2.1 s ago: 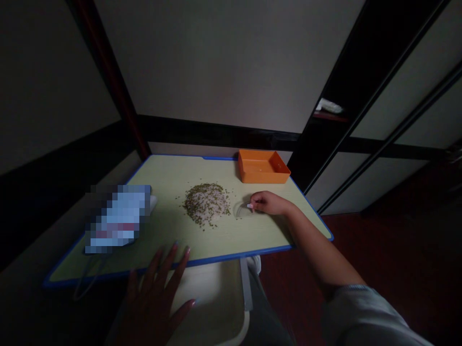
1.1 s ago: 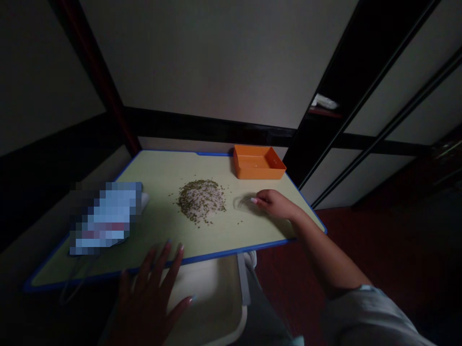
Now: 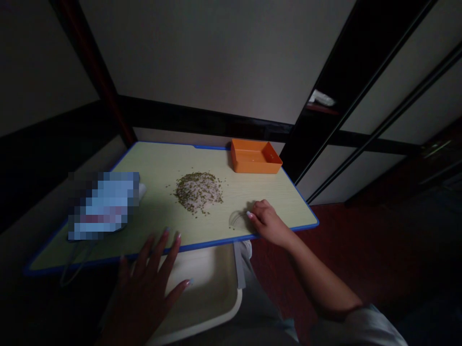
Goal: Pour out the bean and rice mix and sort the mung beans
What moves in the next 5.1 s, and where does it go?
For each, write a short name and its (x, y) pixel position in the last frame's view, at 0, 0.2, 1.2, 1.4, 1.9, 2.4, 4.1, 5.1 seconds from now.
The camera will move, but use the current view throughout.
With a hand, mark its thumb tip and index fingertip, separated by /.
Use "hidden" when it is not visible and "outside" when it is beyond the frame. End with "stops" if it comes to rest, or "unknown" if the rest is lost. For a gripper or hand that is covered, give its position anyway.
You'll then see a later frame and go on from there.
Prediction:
small clear plastic scraper: (239, 219) (233, 224) (194, 216) (189, 223) (185, 237) (231, 229) (234, 195) (205, 183)
left hand: (180, 271)/(179, 241) (174, 271)/(179, 241) (159, 268)/(142, 240) (157, 271)/(143, 241) (157, 273)/(150, 240) (159, 274)/(150, 242) unknown
right hand: (247, 214)/(255, 224) (242, 219)/(250, 230) (203, 214)/(208, 217) (198, 220)/(204, 222) (195, 234)/(205, 236) (240, 222)/(240, 223) (244, 191)/(241, 195) (209, 182)/(213, 184)

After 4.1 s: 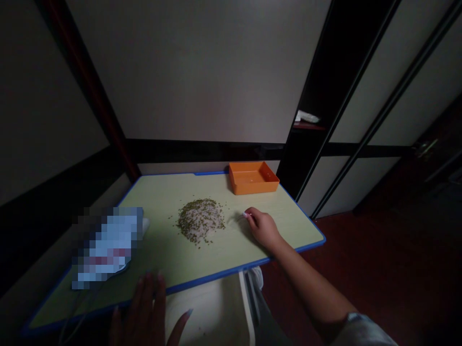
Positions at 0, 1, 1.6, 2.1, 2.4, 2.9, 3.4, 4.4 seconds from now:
small clear plastic scraper: (237, 218) (207, 210) (193, 219) (189, 229) (188, 230) (189, 236) (191, 233) (202, 230)
pile of mung beans and rice: (201, 220) (197, 220) (194, 224) (194, 228) stops
right hand: (246, 214)/(244, 217) (211, 208)/(215, 209) (201, 218)/(205, 217) (195, 228)/(202, 227) (194, 229)/(201, 227) (197, 233)/(202, 233) (199, 232)/(204, 232) (208, 230)/(214, 228)

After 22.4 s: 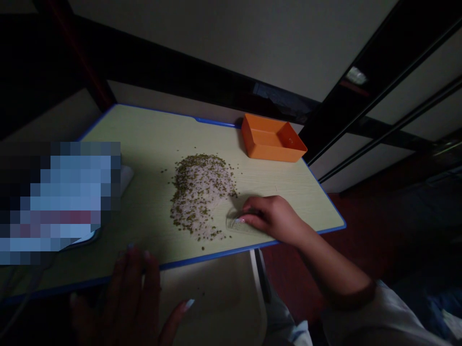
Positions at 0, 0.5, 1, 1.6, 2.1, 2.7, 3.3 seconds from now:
small clear plastic scraper: (235, 221) (229, 237) (219, 232) (209, 242) (235, 224) (235, 230) (225, 237)
left hand: (176, 294)/(155, 262) (182, 301)/(153, 262) (185, 300)/(152, 261) (171, 302)/(155, 262) stops
right hand: (237, 221)/(244, 217) (232, 239)/(236, 233) (224, 234)/(232, 232) (216, 245)/(225, 237) (240, 226)/(248, 224) (238, 232)/(247, 227) (232, 238)/(239, 235)

